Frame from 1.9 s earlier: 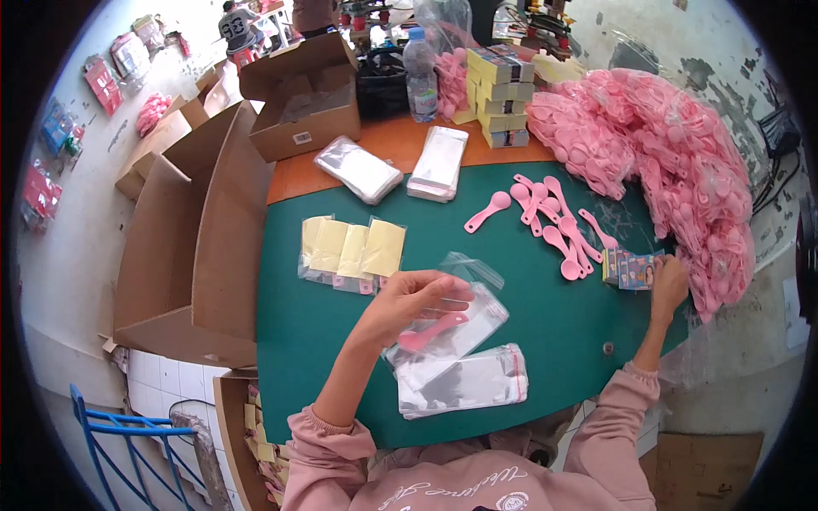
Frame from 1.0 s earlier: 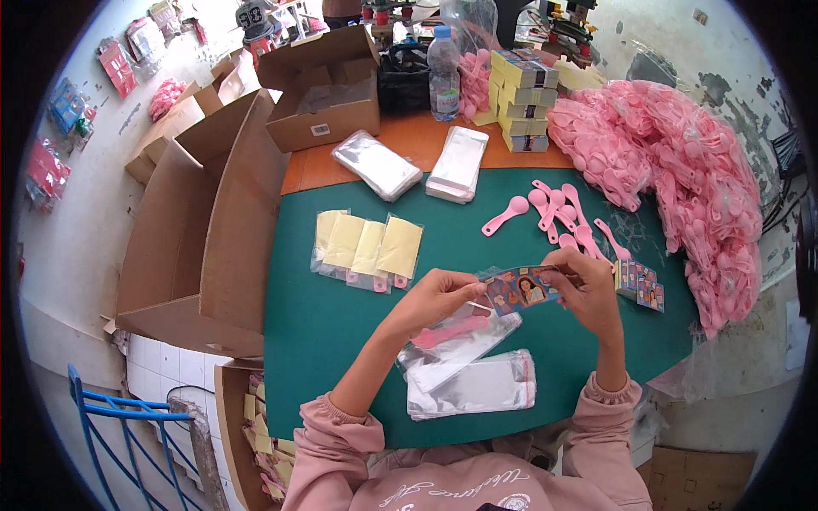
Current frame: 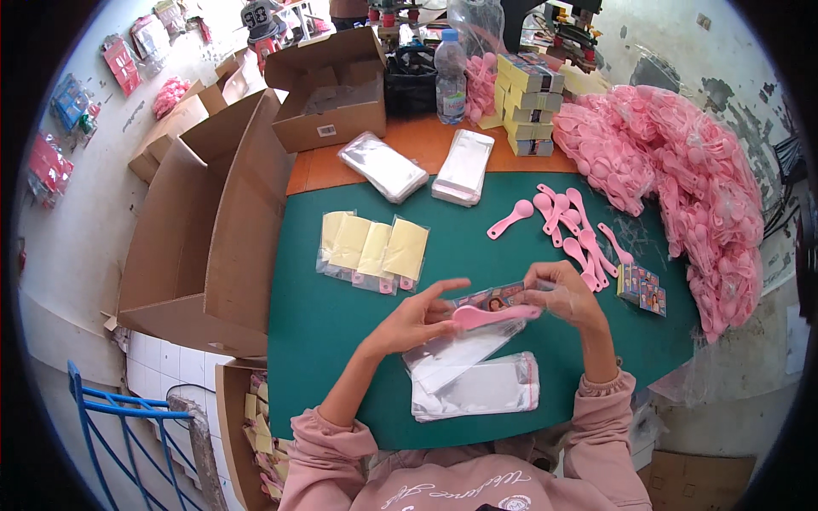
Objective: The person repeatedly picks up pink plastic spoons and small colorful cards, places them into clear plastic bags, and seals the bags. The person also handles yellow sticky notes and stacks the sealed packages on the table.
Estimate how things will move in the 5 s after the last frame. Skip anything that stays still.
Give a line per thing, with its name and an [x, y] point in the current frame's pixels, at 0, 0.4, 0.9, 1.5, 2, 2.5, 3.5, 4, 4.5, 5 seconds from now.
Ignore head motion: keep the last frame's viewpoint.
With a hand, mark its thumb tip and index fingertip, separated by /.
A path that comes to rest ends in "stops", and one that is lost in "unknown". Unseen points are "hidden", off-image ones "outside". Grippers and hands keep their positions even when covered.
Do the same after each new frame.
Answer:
clear plastic bag: [506, 307] [471, 266] [471, 266] [469, 271] [469, 270] [468, 272] [472, 273] [474, 276] [471, 280] [469, 285]
pink plastic spoon: [495, 314] [482, 285] [483, 284] hidden hidden hidden [479, 299] [481, 303] [483, 307] [480, 315]
colorful card with yellow back: [493, 300] [470, 254] [471, 254] [468, 262] [468, 261] [468, 264] [473, 265] [473, 269] [470, 274] [467, 279]
left hand: [458, 323]/[462, 281] [454, 312]/[446, 285] [445, 312]/[441, 293] [453, 313]/[439, 284] [456, 321]/[448, 288] [453, 320]/[447, 292] [454, 311]/[442, 285] [448, 311]/[448, 289] [456, 320]/[452, 312] [452, 318]/[446, 315]
right hand: [520, 299]/[521, 294] [487, 324]/[484, 304] [463, 331]/[465, 319] [459, 332]/[464, 325] [466, 334]/[470, 320] [464, 335]/[467, 326] [658, 232]/[658, 225] [488, 316]/[490, 300] [493, 309]/[498, 305] [487, 308]/[491, 308]

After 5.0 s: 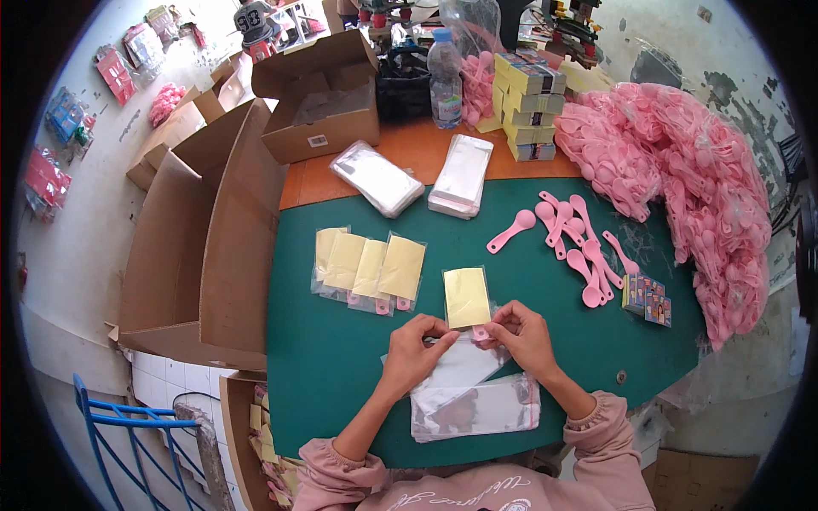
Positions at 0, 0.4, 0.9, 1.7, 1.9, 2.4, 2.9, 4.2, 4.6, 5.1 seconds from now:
clear plastic bag: [468, 303] [467, 304] [463, 301] [372, 275] stops
colorful card with yellow back: [467, 296] [465, 297] [461, 294] [373, 267] stops
clear plastic bag: [460, 367] [460, 367] [460, 367] [460, 367] [466, 361] [453, 364] [455, 369] [449, 394] [457, 386] [467, 387]
pink plastic spoon: [583, 268] [583, 268] [583, 268] [583, 268] [582, 260] [516, 302] [498, 331] [439, 384] [453, 379] [468, 384]
colorful card with yellow back: hidden hidden hidden hidden hidden hidden hidden [652, 298] [597, 294] [521, 353]
left hand: [452, 336]/[446, 332] [451, 335]/[446, 331] [447, 327]/[438, 302] [454, 327]/[452, 305] [469, 327]/[468, 314] [476, 321]/[469, 304] [486, 324]/[488, 304] [419, 311]/[444, 331] [477, 323]/[489, 338] [490, 339]/[493, 343]
right hand: [487, 325]/[492, 324] [488, 322]/[500, 319] [490, 320]/[485, 310] [606, 252]/[606, 246] [588, 262]/[589, 259] [535, 296]/[531, 288] [521, 300]/[518, 300] [666, 298]/[673, 296] [623, 288]/[627, 287] [525, 342]/[537, 330]

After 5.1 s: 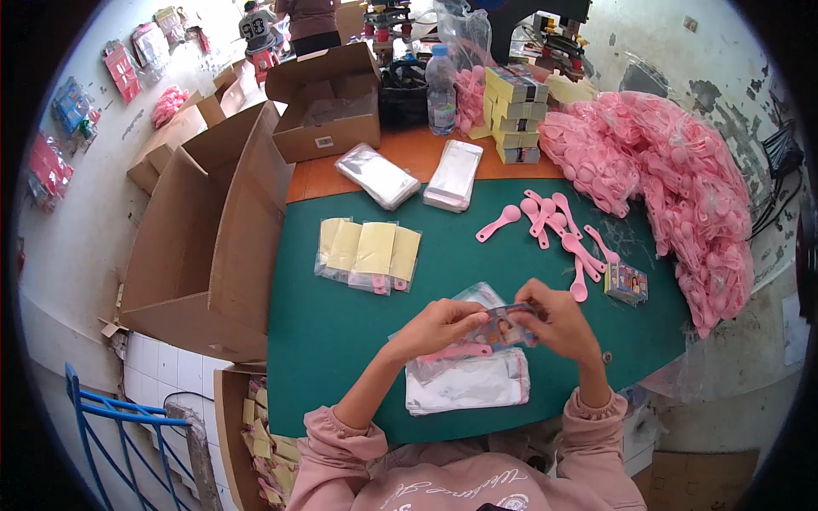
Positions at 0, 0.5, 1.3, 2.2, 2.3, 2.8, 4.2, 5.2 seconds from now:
clear plastic bag: [460, 342] [465, 334] [457, 277] [454, 277] [456, 279] [456, 283] [461, 288] [407, 252]
pink plastic spoon: [460, 351] [470, 339] [467, 297] [464, 301] [464, 302] [462, 304] [472, 313] hidden
colorful card with yellow back: [509, 326] [490, 321] [457, 266] [455, 270] [456, 271] [457, 270] [459, 280] [405, 245]
left hand: [480, 315]/[483, 322] [466, 323]/[469, 285] [444, 308]/[439, 291] [435, 312]/[426, 292] [439, 314]/[430, 290] [442, 317]/[444, 295] [450, 315]/[442, 319] [398, 266]/[397, 252]
right hand: [512, 315]/[523, 304] [495, 324]/[501, 314] [479, 328]/[473, 304] [452, 334]/[448, 324] [452, 335]/[450, 326] [585, 259]/[586, 252] [478, 301]/[487, 300] [485, 258]/[475, 245]

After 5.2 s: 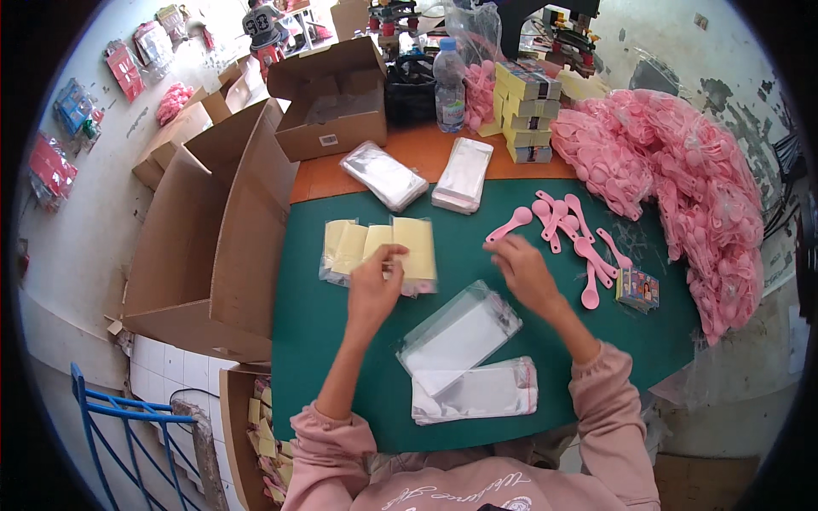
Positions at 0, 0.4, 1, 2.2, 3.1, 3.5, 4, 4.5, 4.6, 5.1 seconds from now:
clear plastic bag: [414, 255] [392, 248] hidden hidden hidden hidden hidden hidden hidden hidden
colorful card with yellow back: [413, 248] [393, 240] hidden hidden hidden hidden hidden hidden hidden hidden
clear plastic bag: [458, 335] [458, 335] [458, 335] [458, 335] [453, 332] [452, 335] [455, 340] [453, 323] [450, 320] [457, 331]
pink plastic spoon: [510, 225] [534, 243] [416, 284] [540, 260] [509, 271] [497, 271] [485, 298] [481, 290] [472, 291] [441, 340]
bunch of sealed yellow packages: [373, 252] [371, 254] [373, 268] hidden hidden hidden hidden hidden hidden hidden
left hand: [405, 270]/[404, 255] [397, 255]/[371, 221] [380, 267]/[372, 245] [401, 304]/[391, 293] [463, 297]/[454, 274] [465, 294]/[461, 270] [478, 307]/[481, 280] [464, 283]/[476, 294] [463, 279]/[476, 289] [471, 289]/[486, 297]
right hand: [496, 262]/[486, 248] [489, 247]/[483, 235] [382, 277]/[387, 238] [550, 222]/[538, 225] [531, 245]/[527, 245] [527, 254]/[525, 249] [500, 268]/[511, 252] [509, 258]/[518, 256] [512, 265]/[508, 259] [584, 285]/[570, 269]

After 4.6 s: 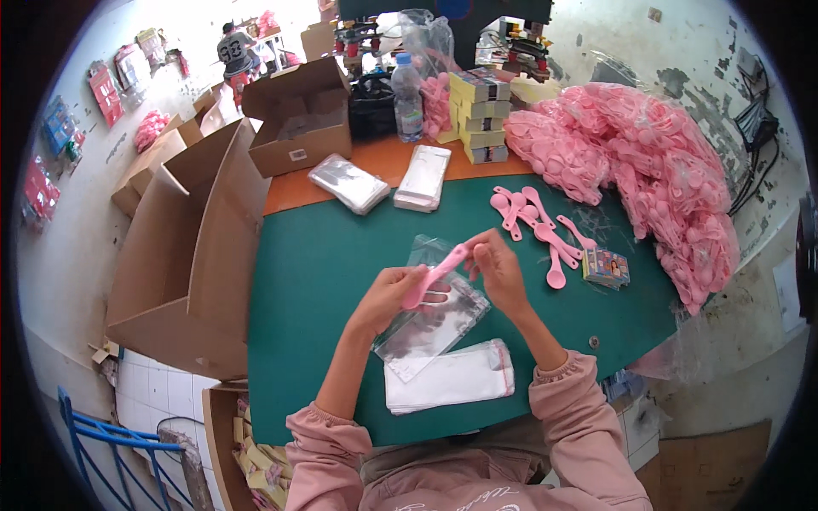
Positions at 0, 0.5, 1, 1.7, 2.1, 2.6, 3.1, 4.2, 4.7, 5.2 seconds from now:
clear plastic bag: [414, 304] [421, 312] [409, 298] [408, 310] [411, 308] [416, 314] [416, 315] [414, 316] [419, 319] [445, 282]
pink plastic spoon: [433, 277] [409, 327] [404, 316] [400, 323] [404, 321] [403, 328] [401, 328] [398, 330] [407, 332] [429, 291]
colorful card with yellow back: hidden hidden [627, 249] [465, 249] [458, 270] [454, 288] [448, 293] [449, 295] [439, 304] [444, 276]
left hand: [425, 268]/[440, 280] [433, 276]/[450, 285] [411, 260]/[428, 266] [423, 273]/[436, 281] [423, 271]/[433, 281] [435, 285]/[441, 291] [437, 294]/[447, 289] [442, 291]/[442, 294] [451, 283]/[462, 274] [403, 298]/[405, 267]
right hand: [469, 248]/[467, 247] [545, 263]/[529, 250] [633, 241]/[640, 237] [493, 237]/[492, 237] [483, 248]/[480, 243] [468, 261]/[466, 258] [459, 268]/[466, 263] [463, 282]/[476, 273] [461, 285]/[465, 278] [463, 277]/[458, 266]

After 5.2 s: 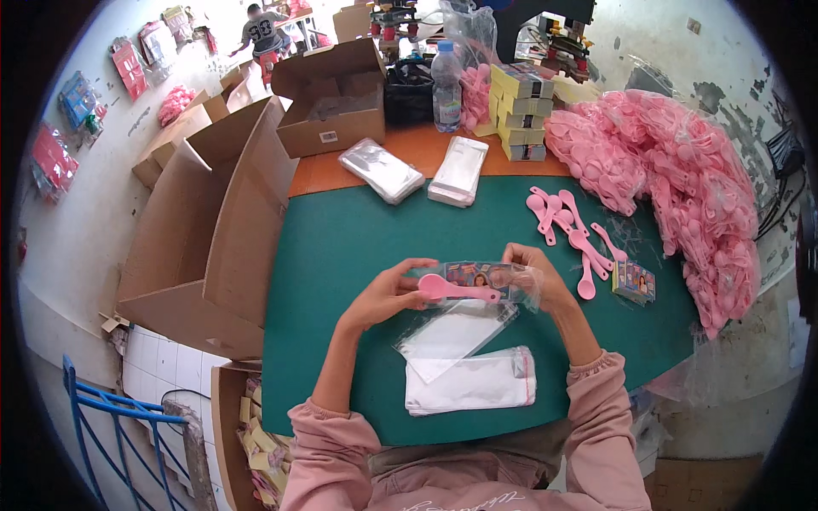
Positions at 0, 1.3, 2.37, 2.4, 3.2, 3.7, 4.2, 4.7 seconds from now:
clear plastic bag: [476, 284] [464, 257] [460, 259] [462, 258] [464, 267] [458, 270] [426, 259] [403, 242]
pink plastic spoon: [456, 290] hidden [471, 281] [472, 279] [480, 289] [459, 288] [439, 287] hidden
colorful card with yellow back: [473, 276] [464, 245] [460, 249] [462, 249] [462, 259] [457, 262] [426, 253] [401, 242]
pink plastic spoon: [569, 226] [569, 226] [569, 226] [569, 226] [569, 226] [569, 226] [569, 226] [592, 235]
left hand: [430, 295]/[433, 263] [443, 288]/[441, 271] [455, 286]/[463, 280] [454, 284]/[464, 278] [457, 295]/[449, 291] [447, 286]/[448, 283] [409, 277]/[406, 253] [455, 290]/[453, 273]
right hand: [492, 278]/[488, 266] [462, 311]/[463, 296] [626, 231]/[631, 211] [606, 236]/[614, 210] [481, 291]/[484, 290] [482, 281]/[485, 279] [556, 248]/[556, 241] [602, 246]/[603, 242]

